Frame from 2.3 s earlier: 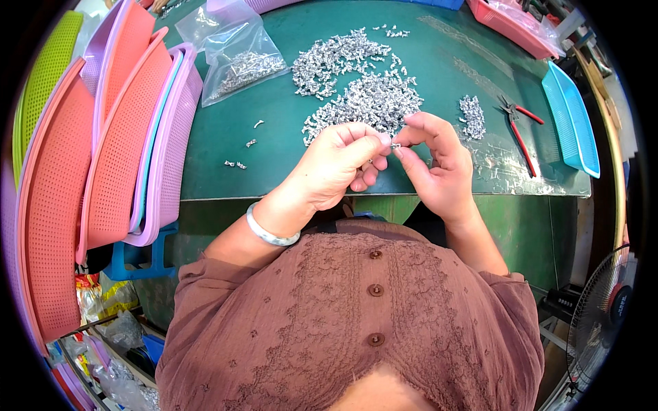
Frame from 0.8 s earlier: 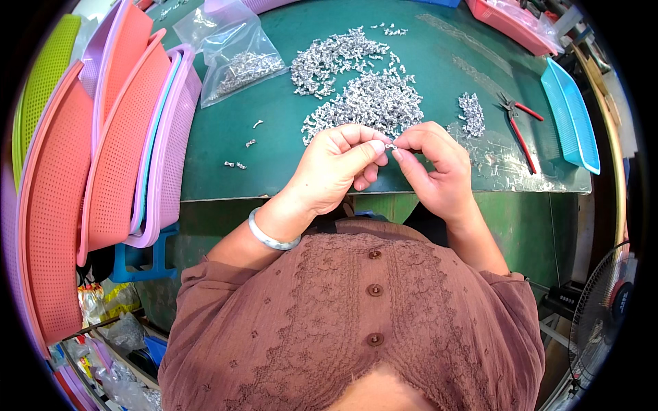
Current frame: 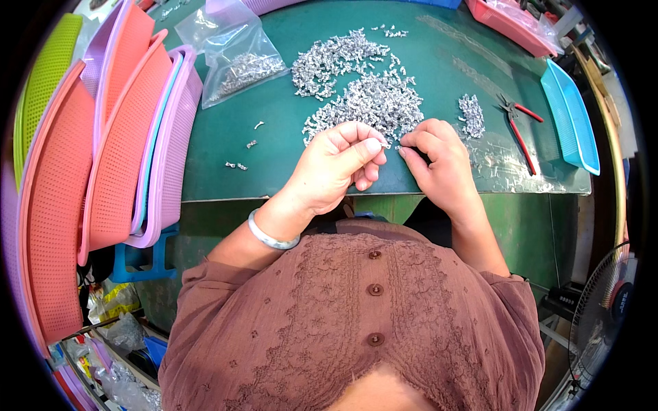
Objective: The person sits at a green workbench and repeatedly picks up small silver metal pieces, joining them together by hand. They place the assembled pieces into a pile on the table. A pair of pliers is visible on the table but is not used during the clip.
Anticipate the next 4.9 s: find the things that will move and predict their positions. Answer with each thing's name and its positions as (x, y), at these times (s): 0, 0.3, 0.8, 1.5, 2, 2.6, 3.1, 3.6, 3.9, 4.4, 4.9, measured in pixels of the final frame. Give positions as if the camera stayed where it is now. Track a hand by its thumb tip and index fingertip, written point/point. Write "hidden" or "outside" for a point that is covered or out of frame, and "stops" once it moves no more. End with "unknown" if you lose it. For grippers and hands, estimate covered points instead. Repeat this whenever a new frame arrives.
small silver metal piece: (398, 147) (399, 148) (387, 167) (381, 170) (384, 170) (385, 170) (386, 172) (394, 163) (395, 151) (391, 146) (389, 145)
left hand: (374, 140)/(381, 142) (374, 140)/(381, 142) (369, 138)/(380, 140) (369, 140)/(379, 139) (371, 142)/(382, 137) (374, 143)/(380, 140) (375, 144)/(378, 139) (376, 145)/(377, 140) (360, 138)/(367, 137) (375, 139)/(382, 148) (377, 142)/(384, 145)
right hand: (408, 150)/(410, 146) (405, 155)/(411, 149) (399, 169)/(402, 165) (395, 170)/(398, 164) (396, 172)/(399, 166) (397, 173)/(400, 167) (398, 174)/(402, 168) (402, 164)/(406, 161) (403, 156)/(404, 148) (398, 151)/(400, 133) (405, 146)/(407, 130)

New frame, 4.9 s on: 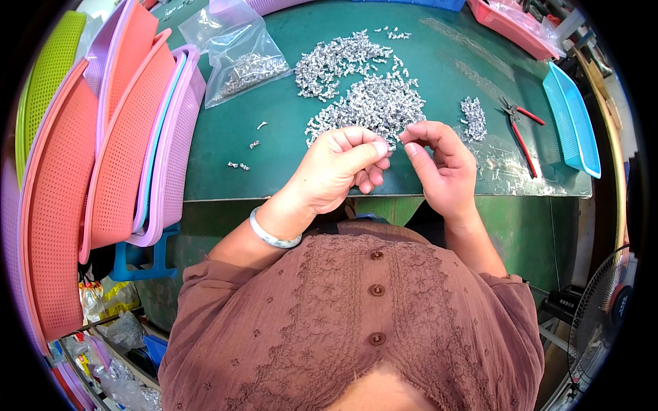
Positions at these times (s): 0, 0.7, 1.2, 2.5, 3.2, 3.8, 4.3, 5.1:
handful of small silver metal pieces: hidden (361, 148) hidden hidden (357, 162) hidden hidden (362, 156)
left hand: (380, 144)/(387, 148) (359, 147)/(375, 138) (365, 146)/(378, 141) (385, 150)/(393, 146) (364, 139)/(375, 138) (384, 144)/(390, 147) (389, 146)/(391, 149) (371, 133)/(375, 133)
right hand: (408, 148)/(410, 133) (404, 154)/(404, 146) (410, 151)/(411, 145) (403, 153)/(404, 145) (400, 152)/(402, 146) (405, 154)/(406, 146) (404, 154)/(408, 147) (419, 146)/(420, 142)

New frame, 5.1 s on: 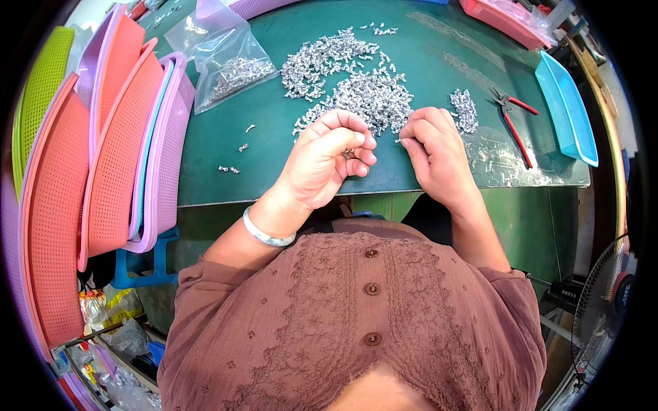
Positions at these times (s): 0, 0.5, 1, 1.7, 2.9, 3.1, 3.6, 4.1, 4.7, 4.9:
handful of small silver metal pieces: (350, 154) hidden hidden (362, 163) (354, 150) (358, 160) hidden hidden (356, 161) (357, 162)
small silver metal piece: (398, 141) (381, 140) hidden hidden hidden hidden hidden hidden hidden hidden
left hand: (358, 131)/(362, 130) (374, 139)/(379, 139) (372, 146)/(377, 141) (375, 141)/(381, 142) (379, 151)/(381, 146) (364, 144)/(371, 140) (378, 145)/(383, 141) (379, 148)/(378, 145) (361, 146)/(367, 139) (365, 145)/(371, 140)
right hand: (408, 141)/(409, 137) (404, 135)/(402, 126) (414, 143)/(414, 137) (401, 146)/(403, 140) (406, 149)/(406, 143) (406, 146)/(406, 139) (399, 148)/(400, 125) (400, 145)/(398, 119) (405, 149)/(404, 141) (405, 147)/(406, 142)

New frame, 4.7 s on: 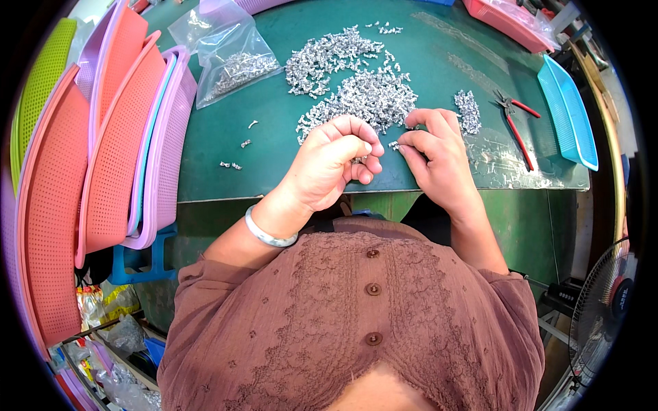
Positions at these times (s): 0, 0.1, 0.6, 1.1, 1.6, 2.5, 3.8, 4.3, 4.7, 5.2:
left hand: (365, 145)/(372, 137) (369, 143)/(375, 138) (383, 144)/(389, 146) (368, 140)/(379, 139) (379, 137)/(385, 142) (364, 137)/(369, 139) (386, 150)/(389, 148) (366, 138)/(376, 134) (384, 142)/(392, 146) (386, 145)/(389, 146)
right hand: (408, 148)/(408, 140) (408, 147)/(410, 141) (407, 147)/(408, 137) (402, 146)/(403, 139) (401, 148)/(402, 128) (417, 148)/(415, 140) (404, 155)/(403, 139) (405, 149)/(407, 141) (401, 150)/(403, 142) (404, 151)/(404, 136)

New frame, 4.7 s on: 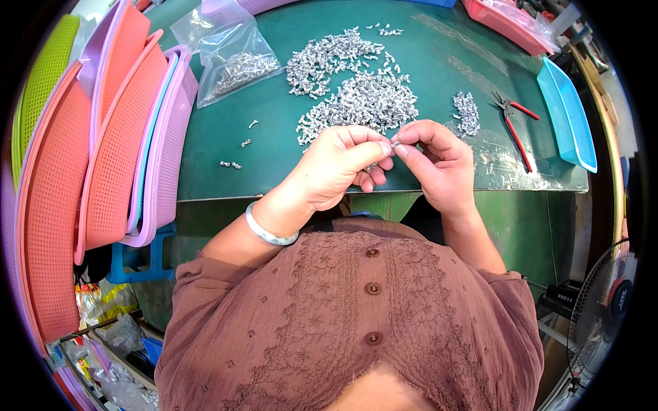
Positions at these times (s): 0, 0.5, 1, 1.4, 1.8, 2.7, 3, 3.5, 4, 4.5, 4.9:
left hand: (384, 142)/(391, 147) (385, 145)/(388, 146) (373, 144)/(382, 139) (378, 146)/(384, 142) (377, 142)/(385, 141) (373, 136)/(380, 138) (356, 130)/(368, 128) (371, 139)/(378, 134) (376, 141)/(384, 139) (379, 140)/(386, 140) (383, 142)/(387, 143)
right hand: (400, 151)/(402, 142) (403, 151)/(403, 137) (403, 149)/(403, 145) (403, 153)/(402, 146) (404, 151)/(405, 145) (410, 140)/(405, 113) (410, 150)/(400, 135) (416, 146)/(417, 139) (411, 142)/(413, 136) (406, 144)/(409, 116) (401, 149)/(408, 115)

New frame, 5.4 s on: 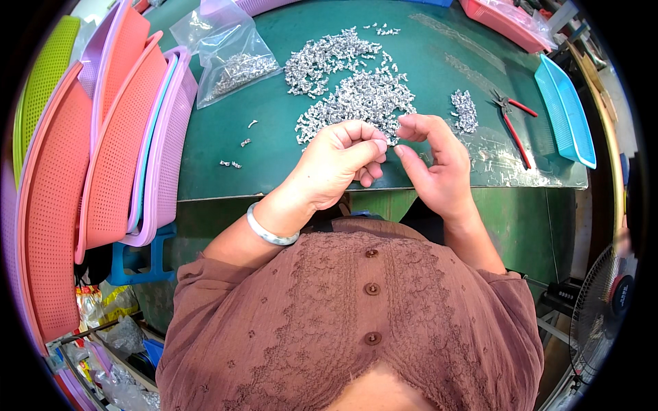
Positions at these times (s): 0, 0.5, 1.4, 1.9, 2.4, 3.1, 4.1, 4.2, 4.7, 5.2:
small silver metal piece: hidden hidden hidden hidden hidden hidden (387, 150) (390, 148) (397, 139) hidden
right hand: (403, 148)/(405, 122) (402, 149)/(403, 143) (404, 144)/(403, 136) (403, 144)/(401, 139) (404, 147)/(405, 142) (398, 151)/(402, 132) (398, 151)/(400, 148) (399, 150)/(401, 147) (406, 145)/(404, 138) (392, 154)/(391, 148)

